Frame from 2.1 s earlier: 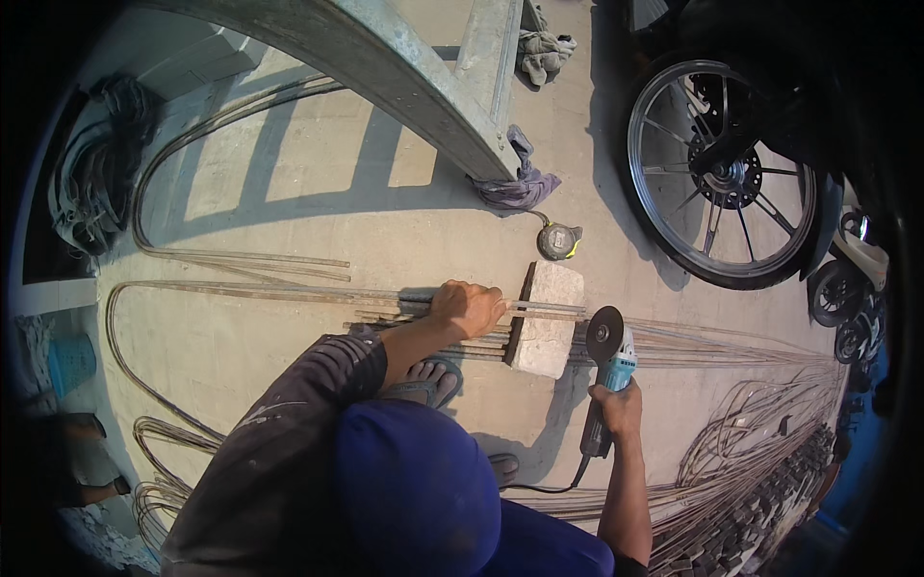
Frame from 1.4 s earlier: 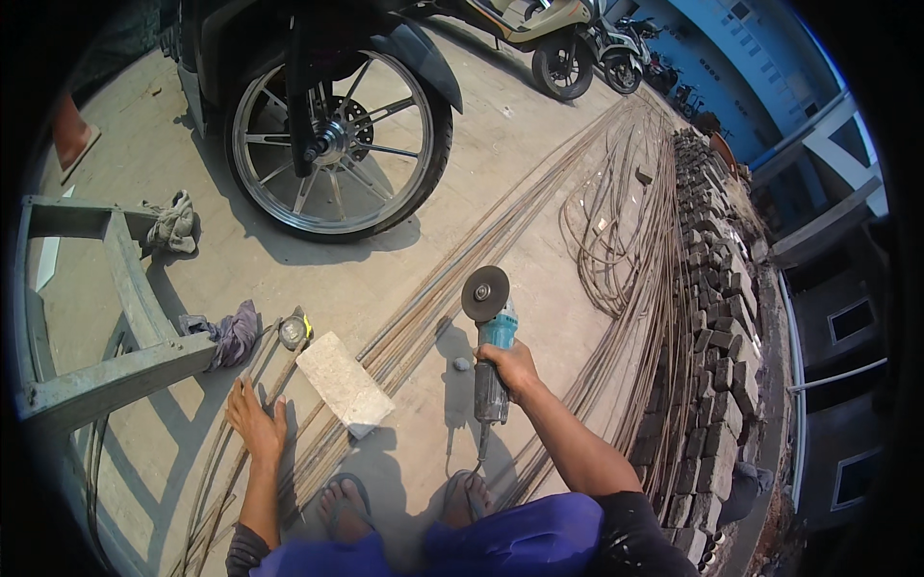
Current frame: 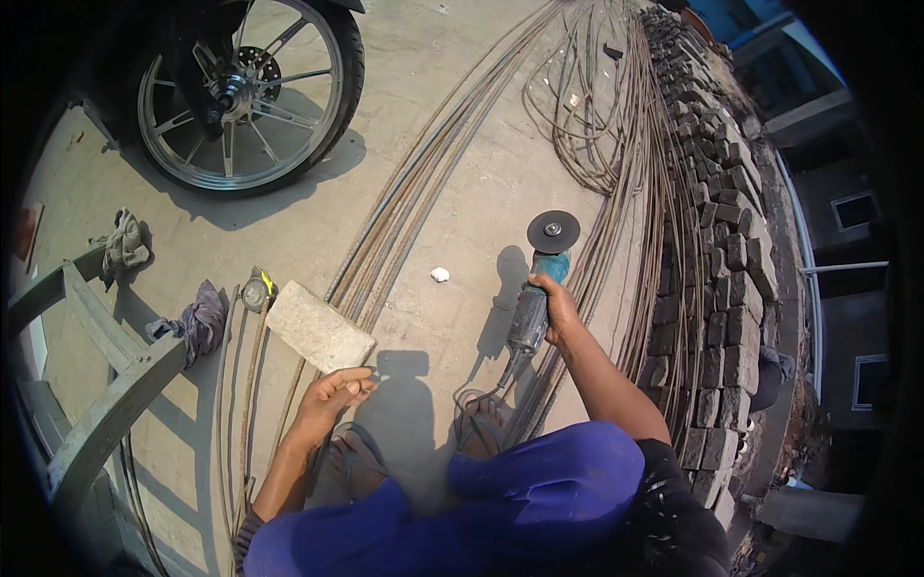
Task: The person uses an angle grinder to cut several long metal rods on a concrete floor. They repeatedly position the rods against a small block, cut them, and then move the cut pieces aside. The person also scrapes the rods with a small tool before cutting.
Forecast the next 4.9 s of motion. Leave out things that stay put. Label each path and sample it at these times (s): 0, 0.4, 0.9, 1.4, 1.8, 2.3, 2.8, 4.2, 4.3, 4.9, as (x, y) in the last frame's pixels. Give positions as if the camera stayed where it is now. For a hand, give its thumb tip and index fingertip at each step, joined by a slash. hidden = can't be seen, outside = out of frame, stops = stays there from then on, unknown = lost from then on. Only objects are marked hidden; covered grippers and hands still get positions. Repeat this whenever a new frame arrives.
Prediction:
teal angle grinder: (540, 281) (611, 332) (603, 344) stops
bunch of U-bent steel rods: (234, 447) (234, 447) (234, 447) (234, 447) (234, 447) (234, 447) (234, 447) (234, 447) (234, 447) (242, 400)
few long straight steel rods: (397, 195) (397, 195) (397, 195) (397, 195) (381, 206) (413, 163) (425, 179) (392, 223) stops
left hand: (358, 383)/(369, 376) (297, 390)/(305, 388) (296, 349)/(302, 351) (329, 324)/(333, 324) (352, 278)/(341, 264) (356, 255)/(350, 246) (388, 265)/(384, 271) (264, 407)/(220, 384) (266, 414)/(217, 389) (245, 415)/(230, 412)
right hand: (532, 275)/(528, 286) (611, 322)/(600, 327) (601, 342)/(592, 350) (587, 364)/(605, 366) (589, 379)/(616, 378) (598, 404)/(613, 398) (492, 358)/(496, 344) (446, 358)/(445, 356) (451, 361)/(450, 358) (572, 380)/(577, 377)

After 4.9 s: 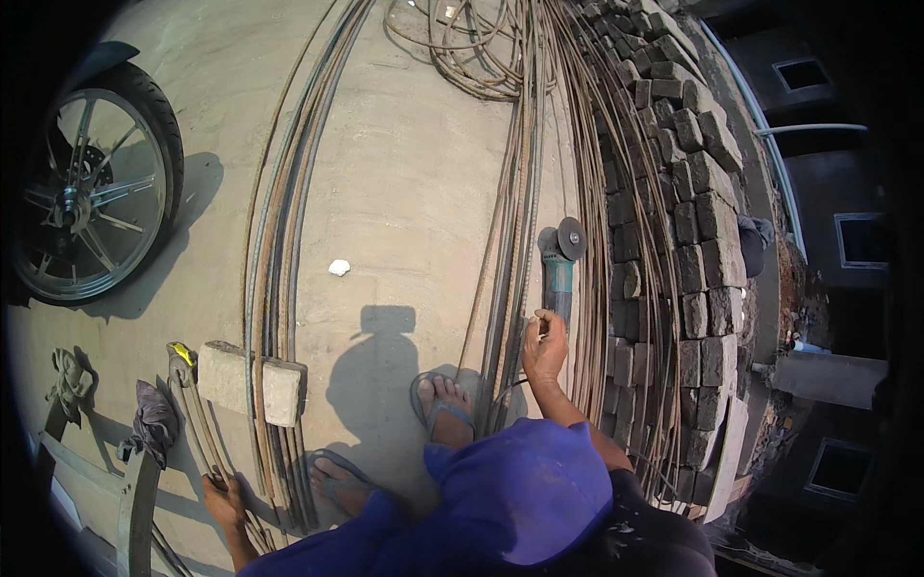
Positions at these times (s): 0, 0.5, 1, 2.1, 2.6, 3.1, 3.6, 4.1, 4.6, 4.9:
teal angle grinder: (560, 274) (560, 274) (608, 279) (748, 277) (747, 291) stops
bunch of U-bent steel rods: (217, 476) (226, 474) (215, 470) (224, 480) (207, 478) (190, 537) hidden hidden hidden hidden
left hand: (232, 477)/(221, 479) (230, 478)/(216, 479) (220, 472)/(200, 471) (221, 485)/(212, 479) (231, 486)/(230, 486) (245, 533)/(249, 542) outside outside outside outside
right hand: (531, 324)/(536, 319) (568, 320)/(583, 322) (594, 308)/(615, 305) (741, 297)/(764, 301) (497, 319)/(499, 310) (478, 364)/(474, 359) outside outside outside outside

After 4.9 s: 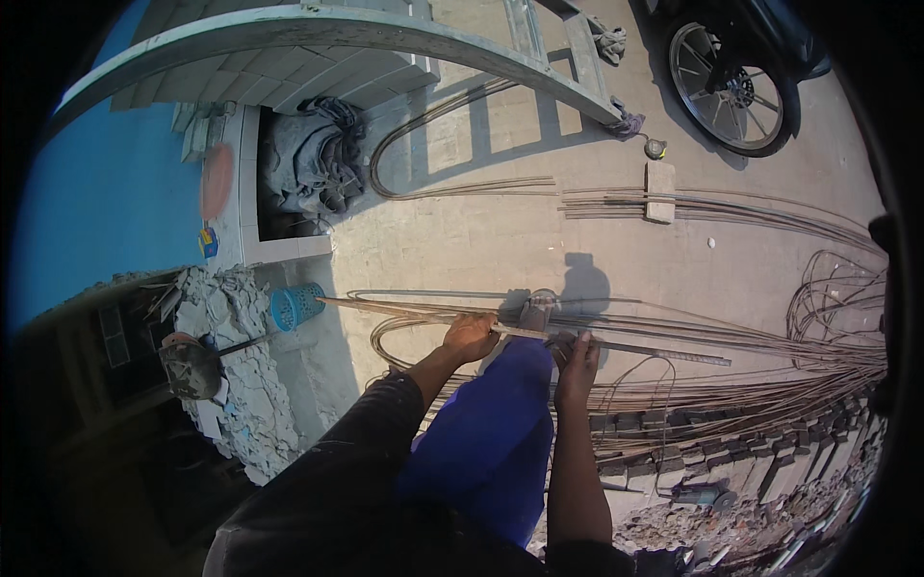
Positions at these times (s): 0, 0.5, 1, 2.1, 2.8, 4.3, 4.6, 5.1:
bunch of U-bent steel rods: (462, 320) (444, 364) (393, 366) (406, 369) (378, 264) (396, 191) (414, 183) (436, 187)
left hand: (498, 335)/(491, 328) (479, 386)/(483, 364) (402, 377)/(401, 373) (427, 390)/(423, 385) (357, 279)/(343, 274) (407, 201)/(388, 201) (428, 196)/(415, 193) (450, 211)/(447, 197)
right hand: (583, 332)/(573, 332) (511, 369)/(499, 371) (478, 389)/(478, 387) (434, 526)/(412, 542) (461, 486)/(450, 493) (480, 353)/(474, 359) (496, 330)/(490, 335) (505, 325)/(500, 329)

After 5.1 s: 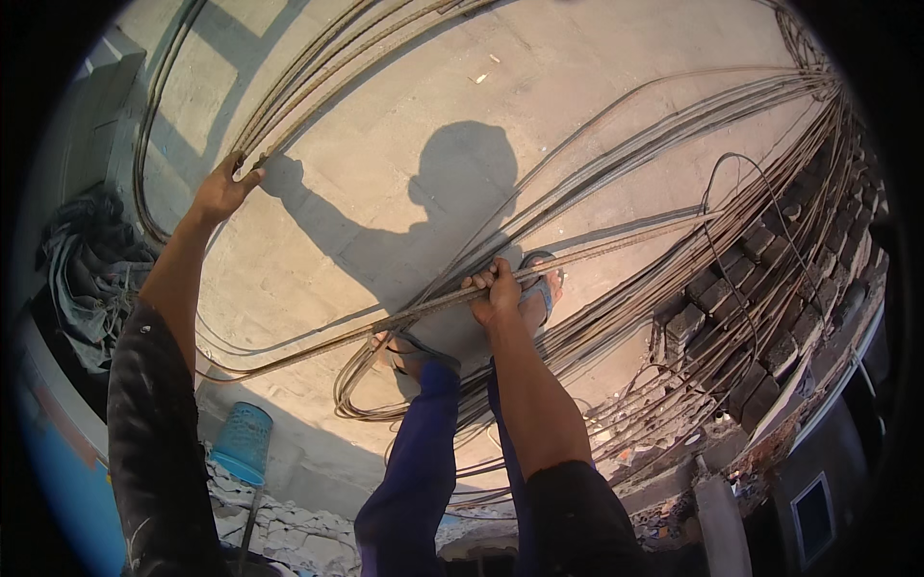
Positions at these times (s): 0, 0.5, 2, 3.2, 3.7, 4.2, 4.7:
bunch of U-bent steel rods: (243, 166) (287, 334) hidden hidden hidden hidden hidden
left hand: (263, 170)/(247, 158) (356, 392)/(343, 364) unknown
right hand: (496, 258)/(494, 272) (489, 263)/(481, 272) (809, 426)/(804, 423) unknown

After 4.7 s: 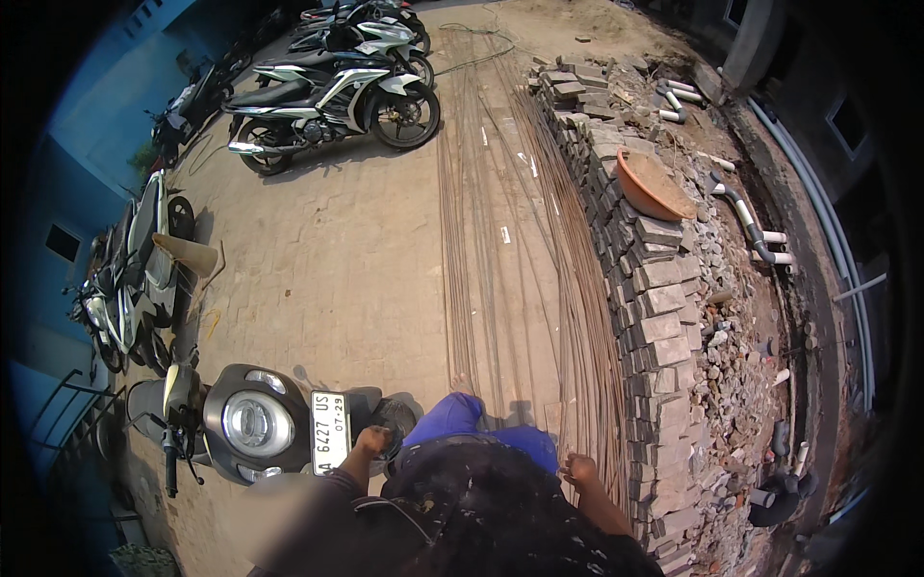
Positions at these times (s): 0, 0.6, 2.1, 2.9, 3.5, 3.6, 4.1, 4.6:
long rusty steel rods: hidden hidden (562, 309) (557, 306) (540, 259) (539, 243) (536, 211) (541, 198)
left hand: (392, 435)/(395, 434) (429, 273)/(425, 275) (484, 287)/(480, 294) (481, 283)/(477, 292) (521, 235)/(518, 249) (534, 220)/(530, 233) (539, 208)/(540, 215) (548, 194)/(548, 205)
right hand: (572, 454)/(566, 455) (548, 372)/(542, 377) (555, 316)/(567, 317) (548, 297)/(557, 311) (544, 289)/(546, 304) (543, 286)/(545, 301) (538, 275)/(542, 287) (545, 273)/(548, 286)

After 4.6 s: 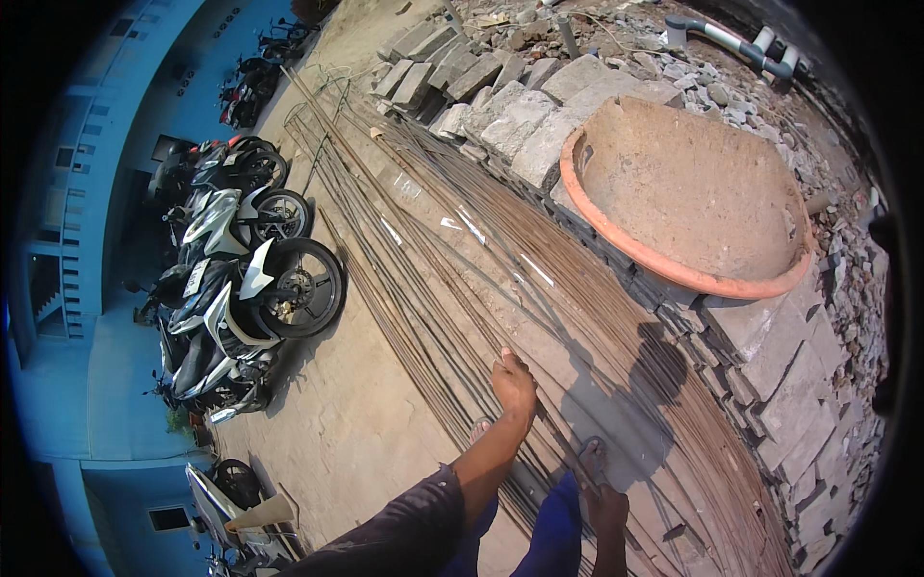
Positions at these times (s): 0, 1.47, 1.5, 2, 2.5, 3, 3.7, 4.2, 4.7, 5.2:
long rusty steel rods: (502, 353) (445, 415) (446, 410) (468, 407) (477, 418) (472, 410) (441, 343) (436, 354) stops
left hand: (506, 348)/(521, 365) (460, 421)/(466, 425) (461, 419)/(467, 422) (479, 411)/(484, 414) (489, 417)/(496, 422) (482, 412)/(486, 419) (448, 342)/(453, 350) (443, 357)/(449, 364) (439, 346)/(448, 352) (441, 349)/(450, 357)
right hand: (579, 486)/(593, 490) (513, 510)/(523, 517) (513, 507)/(523, 514) (519, 486)/(528, 492) (525, 483)/(531, 488) (523, 482)/(532, 486) (531, 469)/(542, 472) (490, 429)/(492, 435) (486, 440)/(491, 439) (484, 456)/(485, 439)

